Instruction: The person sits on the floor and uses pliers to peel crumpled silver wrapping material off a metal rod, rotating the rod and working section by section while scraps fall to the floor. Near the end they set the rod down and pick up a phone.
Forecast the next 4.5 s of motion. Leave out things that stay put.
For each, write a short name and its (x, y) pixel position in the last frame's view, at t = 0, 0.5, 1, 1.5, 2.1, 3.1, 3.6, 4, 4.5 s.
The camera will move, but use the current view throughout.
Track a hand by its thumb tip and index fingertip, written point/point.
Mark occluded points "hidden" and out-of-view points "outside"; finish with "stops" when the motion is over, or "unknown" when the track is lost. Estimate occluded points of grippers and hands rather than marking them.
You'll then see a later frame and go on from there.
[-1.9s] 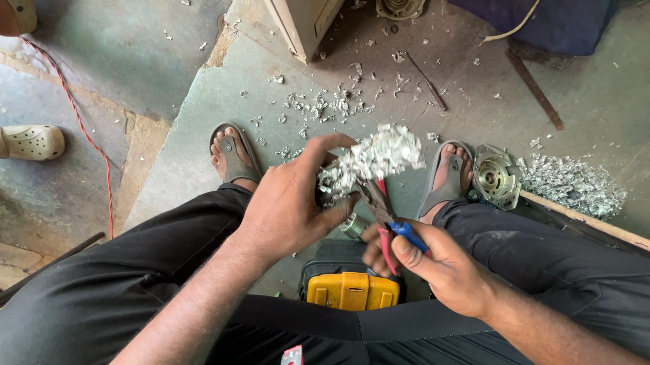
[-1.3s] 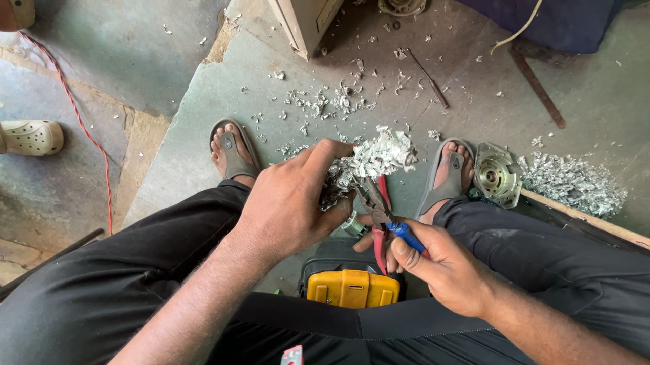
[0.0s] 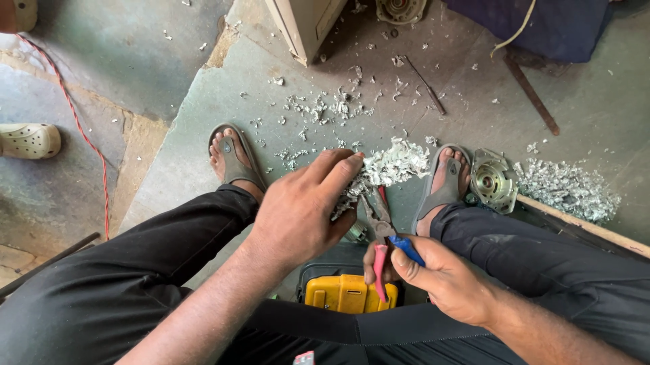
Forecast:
metal tube piece with crumpled silver fins: (376, 170) (388, 181) (407, 170) (367, 178) (374, 167) (354, 167) (359, 166) (362, 165) (361, 170)
red and blue handled pliers: (386, 233) (402, 237) (420, 232) (412, 205) (410, 238) (418, 254) (398, 254) (410, 232) (421, 201)
left hand: (351, 216)/(360, 155) (369, 231)/(376, 161) (365, 200)/(378, 177) (341, 207)/(300, 191) (356, 248)/(355, 158) (369, 212)/(338, 168) (371, 212)/(337, 172) (367, 218)/(345, 177) (376, 234)/(353, 164)
right hand: (395, 250)/(370, 264) (393, 269)/(397, 275) (402, 274)/(415, 268) (421, 221)/(425, 195) (452, 253)/(415, 221) (414, 276)/(406, 273) (411, 287)/(386, 265) (417, 257)/(398, 253) (413, 250)/(408, 236)

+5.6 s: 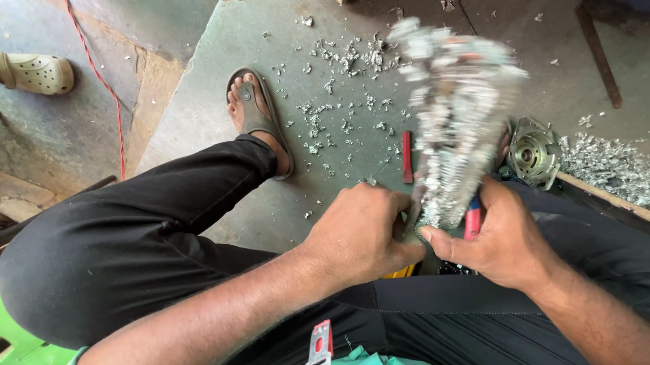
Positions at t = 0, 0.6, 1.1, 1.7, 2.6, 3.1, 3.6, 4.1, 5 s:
metal tube piece with crumpled silver fins: (455, 137) (536, 118) (493, 144) (529, 161) (526, 178) (526, 180) (474, 188) (451, 218) (366, 103)
red and blue handled pliers: (473, 211) (470, 140) (445, 169) (453, 182) (449, 192) (452, 194) (436, 230) (416, 274) (468, 187)
left hand: (413, 245)/(395, 233) (422, 242)/(405, 202) (426, 233)/(428, 214) (439, 242)/(422, 233) (386, 215)/(369, 207) (376, 205)/(359, 192) (443, 208)/(430, 118) (433, 260)/(451, 148) (334, 88)/(366, 58)
right hand: (427, 236)/(435, 186) (457, 216)/(447, 180) (453, 243)/(436, 206) (472, 255)/(457, 227) (471, 266)/(446, 237) (471, 266)/(446, 233) (494, 284)/(442, 241) (498, 306)/(436, 280) (507, 248)/(454, 210)

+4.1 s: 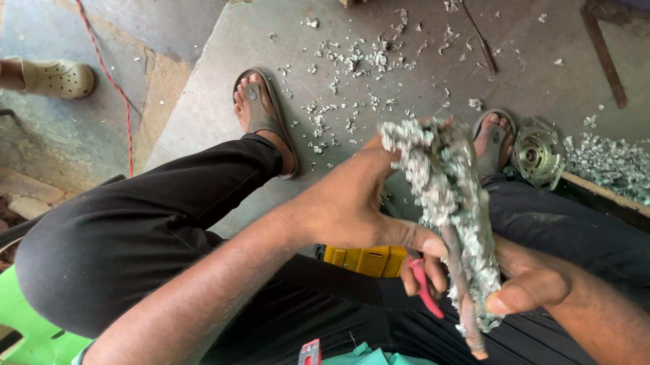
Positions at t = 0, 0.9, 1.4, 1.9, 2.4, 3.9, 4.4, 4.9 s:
metal tube piece with crumpled silver fins: (454, 213) (370, 100) (375, 109) (398, 107) (403, 109) (371, 126) (389, 131) (419, 136)
red and blue handled pliers: (418, 269) (471, 184) (450, 191) (452, 187) (449, 193) (436, 199) (425, 199) (429, 209)
left hand: (435, 254)/(453, 143) (339, 83)/(370, 56) (363, 102)/(379, 77) (406, 130)/(402, 106) (407, 137)/(403, 118) (353, 93)/(377, 79) (398, 127)/(359, 84) (419, 166)/(396, 113)
right hand: (501, 299)/(439, 275) (510, 243)/(457, 206) (484, 249)/(440, 214) (489, 239)/(449, 207) (460, 214)/(453, 193) (445, 230)/(426, 227) (434, 231)/(425, 231) (447, 236)/(415, 222)

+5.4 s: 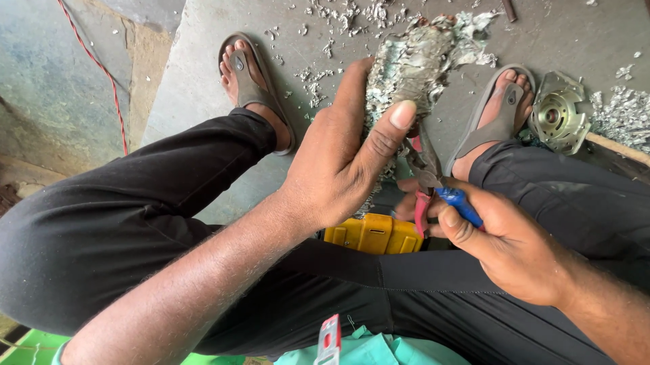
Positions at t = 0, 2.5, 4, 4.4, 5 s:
metal tube piece with crumpled silver fins: (406, 86) outside (426, 70) (423, 79) (394, 119)
red and blue handled pliers: (432, 180) (484, 72) (510, 95) (506, 92) (503, 101)
left hand: (403, 118)/(376, 65) outside (462, 125)/(420, 16) (481, 149)/(418, 7) (432, 151)/(381, 61)

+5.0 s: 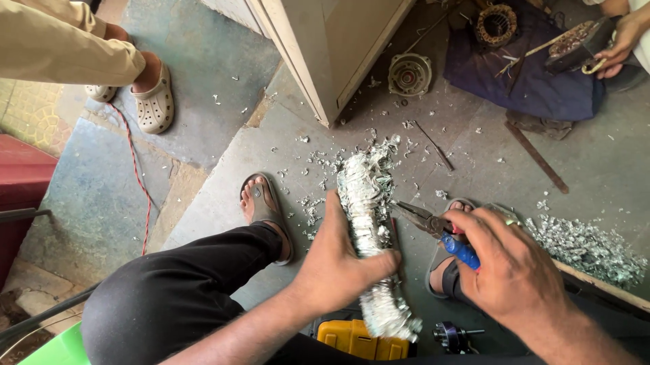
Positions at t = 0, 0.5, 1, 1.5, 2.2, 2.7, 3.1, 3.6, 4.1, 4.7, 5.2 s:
metal tube piece with crumpled silver fins: (373, 238) (366, 236) (360, 228) (344, 190) (353, 194) (359, 189) (369, 199) (370, 205) (383, 219) (384, 215) (368, 234)
red and blue handled pliers: (441, 228) (435, 229) (437, 217) (455, 215) (417, 242) (418, 243) (420, 247) (409, 254) (402, 270) (417, 267) (412, 284)
left hand: (396, 258)/(363, 204) (380, 250)/(363, 188) (376, 246)/(360, 181) (376, 228)/(345, 167) (382, 234)/(340, 163) (378, 237)/(334, 167) (381, 250)/(351, 176) (380, 255)/(357, 182) (386, 273)/(363, 196) (405, 289)/(376, 199) (382, 309)/(393, 274)
right hand: (441, 265)/(455, 210) (452, 249)/(462, 230) (475, 245)/(457, 223) (477, 268)/(446, 243) (464, 298)/(425, 268) (472, 295)/(417, 270) (464, 300)/(419, 270) (437, 295)/(418, 272) (409, 306)/(384, 276) (404, 303)/(395, 279) (396, 329)/(405, 314)

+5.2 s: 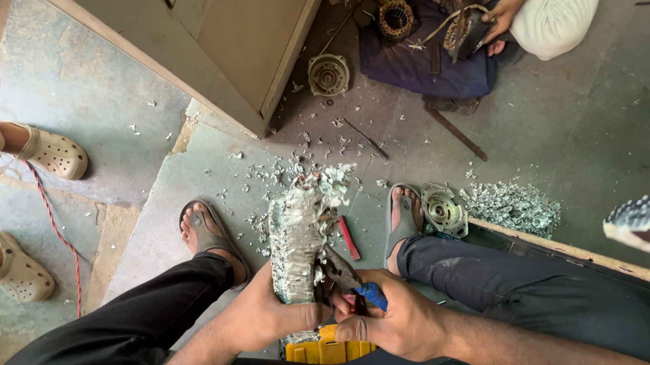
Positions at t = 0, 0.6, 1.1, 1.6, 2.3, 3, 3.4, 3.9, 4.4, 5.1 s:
metal tube piece with crumpled silver fins: (300, 243) (303, 244) (289, 293) (293, 291) (310, 281) (303, 286) (282, 234) (270, 247) (280, 301) (261, 268)
red and blue handled pliers: (350, 283) (353, 289) (342, 324) (346, 311) (352, 295) (351, 295) (355, 238) (341, 287) (343, 305) (343, 304)
left hand: (325, 316)/(332, 277) (309, 319)/(310, 262) (231, 350)/(264, 291) (237, 346)/(246, 302) (287, 325)/(267, 311) (293, 323)/(274, 294) (262, 301)/(266, 206) (250, 260)/(249, 192) (316, 241)/(298, 247) (261, 217)/(276, 227)
right hand: (340, 332)/(350, 314) (334, 340)/(357, 320) outside/(358, 348) (345, 333)/(356, 318) (378, 303)/(365, 287) (375, 295)/(369, 281) (366, 257)/(372, 246) (344, 338)/(362, 315) (358, 299)/(349, 286) (351, 325)/(335, 309)

